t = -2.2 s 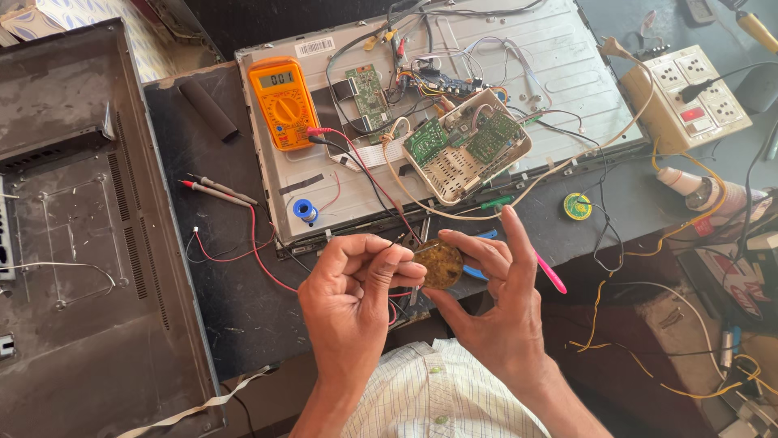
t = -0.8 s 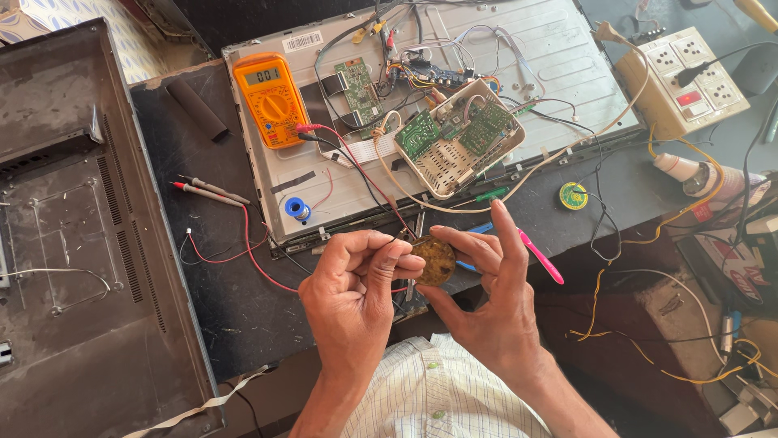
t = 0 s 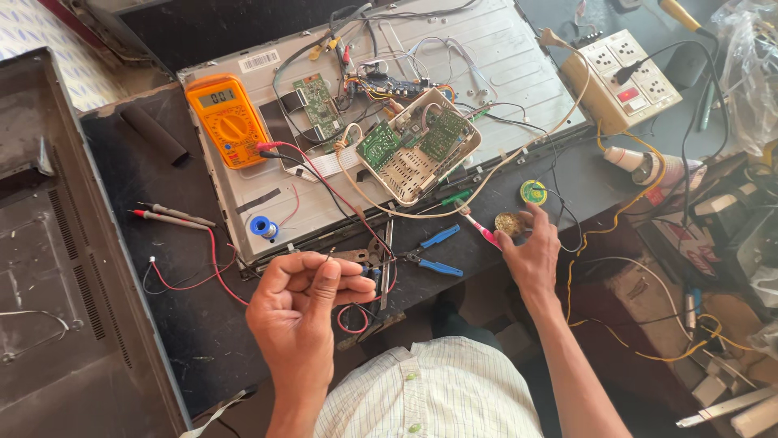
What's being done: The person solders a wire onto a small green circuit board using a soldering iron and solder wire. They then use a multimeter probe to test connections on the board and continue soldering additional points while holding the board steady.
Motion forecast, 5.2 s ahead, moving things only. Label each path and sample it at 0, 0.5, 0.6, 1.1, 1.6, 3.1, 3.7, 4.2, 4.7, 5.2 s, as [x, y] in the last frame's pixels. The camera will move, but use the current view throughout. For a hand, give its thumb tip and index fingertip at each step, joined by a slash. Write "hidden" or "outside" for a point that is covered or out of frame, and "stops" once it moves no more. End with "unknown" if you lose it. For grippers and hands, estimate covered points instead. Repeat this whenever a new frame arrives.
round flux tin: [508, 225] [503, 227] [503, 227] [503, 227] [503, 227] [489, 233] [439, 277] [428, 273] stops
short black wire: [328, 258] [343, 258] [344, 259] [344, 287] [316, 294] [358, 268] [383, 268] [377, 269] stops
left hand: [331, 264]/[330, 261] [349, 263]/[347, 262] [347, 263]/[346, 264] [364, 289]/[343, 255] [346, 281]/[323, 261] [386, 271]/[369, 264] [401, 272]/[384, 268] [395, 268]/[378, 267] stops
right hand: [497, 232]/[530, 197] [421, 267]/[422, 249] [416, 268]/[418, 254] [404, 284]/[405, 278] [396, 290]/[396, 284] [486, 254]/[524, 205] [431, 307]/[502, 230] [421, 304]/[494, 227] [422, 301]/[495, 225] [420, 298]/[493, 222]

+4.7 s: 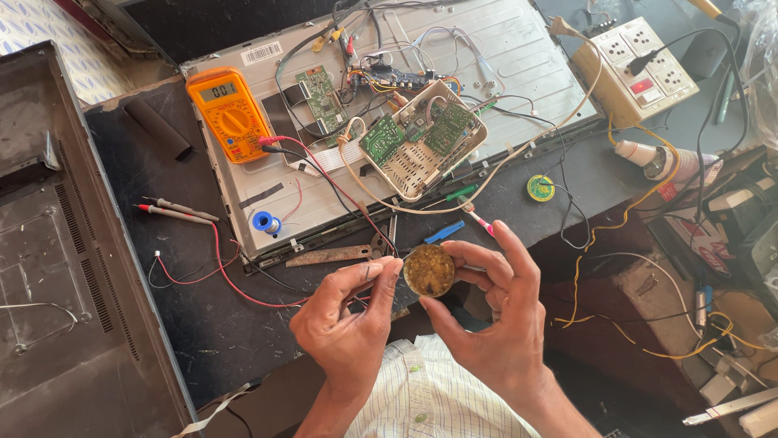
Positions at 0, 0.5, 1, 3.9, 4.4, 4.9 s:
round flux tin: [428, 270] [429, 268] [495, 221] [520, 216] stops
yellow soldering iron: [705, 7] [705, 7] [705, 7] hidden hidden [621, 418]
short black wire: [374, 265] [374, 265] [352, 263] [315, 318] hidden hidden
left hand: [393, 266]/[376, 265] [393, 265]/[376, 263] [375, 262]/[359, 258] [345, 306]/[312, 304] [283, 282]/[264, 267] [267, 271]/[259, 253]
right hand: [423, 300]/[499, 225] [422, 297]/[497, 221] [487, 235]/[536, 194] unknown

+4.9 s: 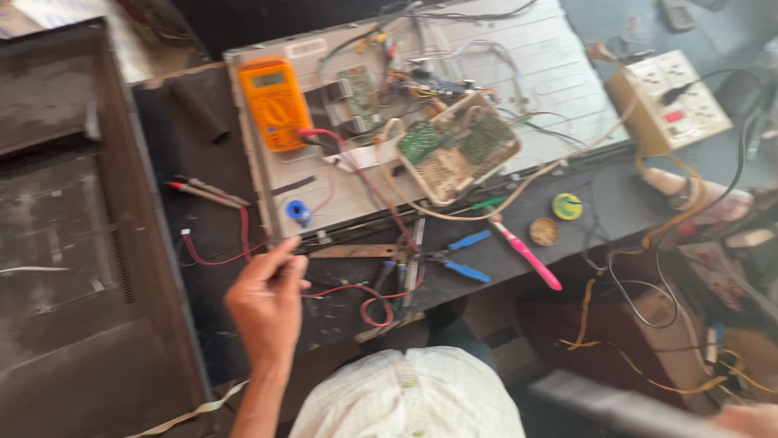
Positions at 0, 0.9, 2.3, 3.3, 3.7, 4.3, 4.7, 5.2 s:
yellow soldering iron: [693, 420] [422, 231] [417, 223] [425, 243] [431, 238] [429, 247] [424, 243] [421, 244]
short black wire: hidden [302, 236] [303, 235] [291, 224] [289, 226] [264, 213] stops
left hand: [300, 258]/[294, 240] [311, 244]/[307, 241] [311, 240]/[310, 237] [301, 226]/[296, 223] [296, 222]/[291, 218] [265, 218]/[270, 218] stops
right hand: outside [446, 228]/[445, 229] [449, 219]/[447, 222] [472, 242]/[474, 246] [481, 237]/[482, 242] [478, 250]/[483, 249] [472, 246]/[477, 247] [470, 246]/[473, 247]

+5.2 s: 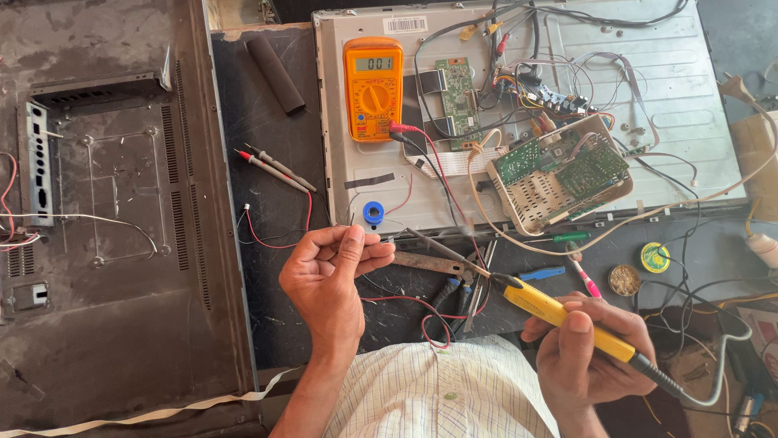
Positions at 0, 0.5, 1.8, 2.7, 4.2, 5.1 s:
yellow soldering iron: [539, 304] [586, 291] [598, 278] [603, 281] [575, 297] [569, 294]
short black wire: [354, 223] [358, 217] hidden hidden [388, 170] [388, 170]
short red wire: [408, 195] [408, 195] hidden [429, 175] [427, 212] [391, 217]
left hand: [355, 230]/[357, 231] [366, 228]/[368, 224] [411, 177]/[402, 178] [430, 171]/[422, 170] [425, 218]/[420, 209] [375, 204]/[370, 204]
right hand: [586, 313]/[581, 309] [638, 306]/[627, 303] [648, 291]/[636, 291] [651, 294]/[638, 296] [629, 315]/[630, 306] [621, 304]/[613, 303]

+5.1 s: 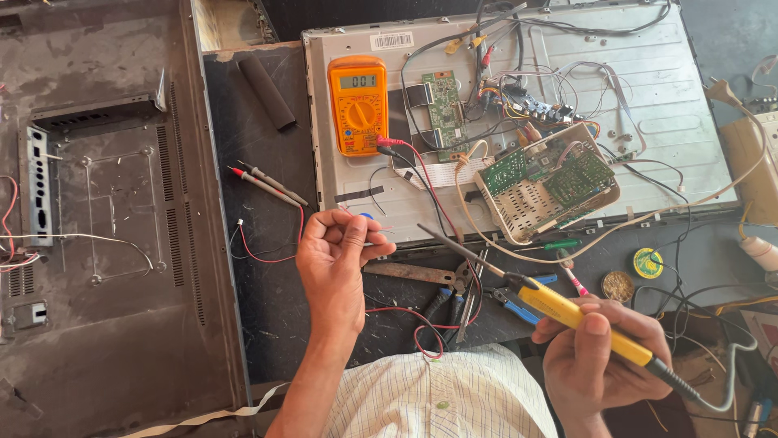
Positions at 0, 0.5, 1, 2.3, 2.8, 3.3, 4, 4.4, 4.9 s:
yellow soldering iron: [554, 304] [554, 304] [550, 303] [504, 223] [476, 225] [459, 234] [494, 280] [490, 275] [486, 274]
short red wire: [374, 231] [379, 226] [380, 228] [402, 251] [421, 254] [420, 264] [378, 244] stops
left hand: [361, 218]/[356, 218] [355, 223]/[349, 222] [358, 224]/[352, 223] [378, 240]/[376, 238] [414, 262]/[400, 234] [412, 271]/[411, 260] [377, 247]/[374, 247] stops
right hand: [604, 314]/[598, 313] [604, 315]/[597, 311] [599, 312]/[594, 309] [459, 272]/[499, 267] [445, 254]/[471, 260] [439, 263]/[457, 266] [524, 277]/[506, 265] [518, 271]/[499, 262] [514, 270]/[496, 261]

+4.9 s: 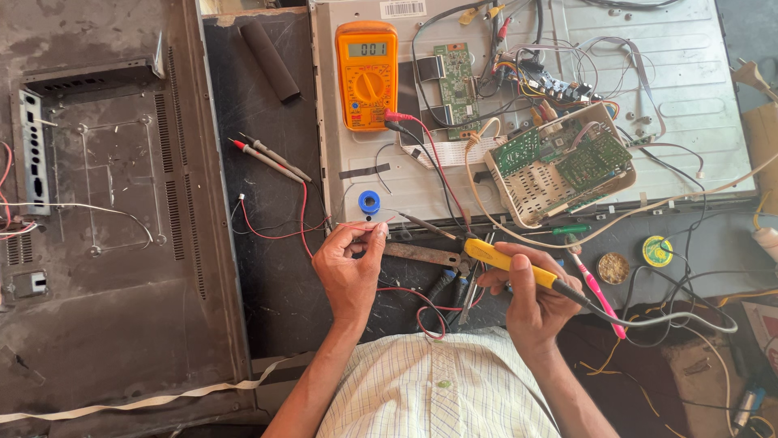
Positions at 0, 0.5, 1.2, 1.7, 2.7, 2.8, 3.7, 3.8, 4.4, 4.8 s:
yellow soldering iron: [494, 257] [508, 269] [511, 270] [685, 214] [685, 146] [685, 147] [674, 142] [673, 141] [657, 132] [676, 140]
short red wire: [383, 221] [382, 221] [383, 220] [396, 225] [556, 223] [564, 219] [555, 191] [555, 190] [546, 198] [540, 198]
left hand: [382, 226]/[379, 226] [381, 225]/[376, 225] [381, 225]/[378, 225] [392, 229]/[388, 227] [551, 223]/[546, 222] [566, 224]/[557, 223] [570, 194]/[564, 198] [568, 191]/[562, 193] [557, 199]/[549, 204] [556, 202]/[552, 205]
right hand: [523, 254]/[504, 244] [551, 277]/[533, 263] [555, 277]/[533, 264] [666, 249]/[675, 234] [609, 172]/[665, 152] [608, 172]/[663, 153] [595, 185]/[653, 157] [599, 184]/[651, 157] [571, 190]/[635, 147] [600, 180]/[654, 154]

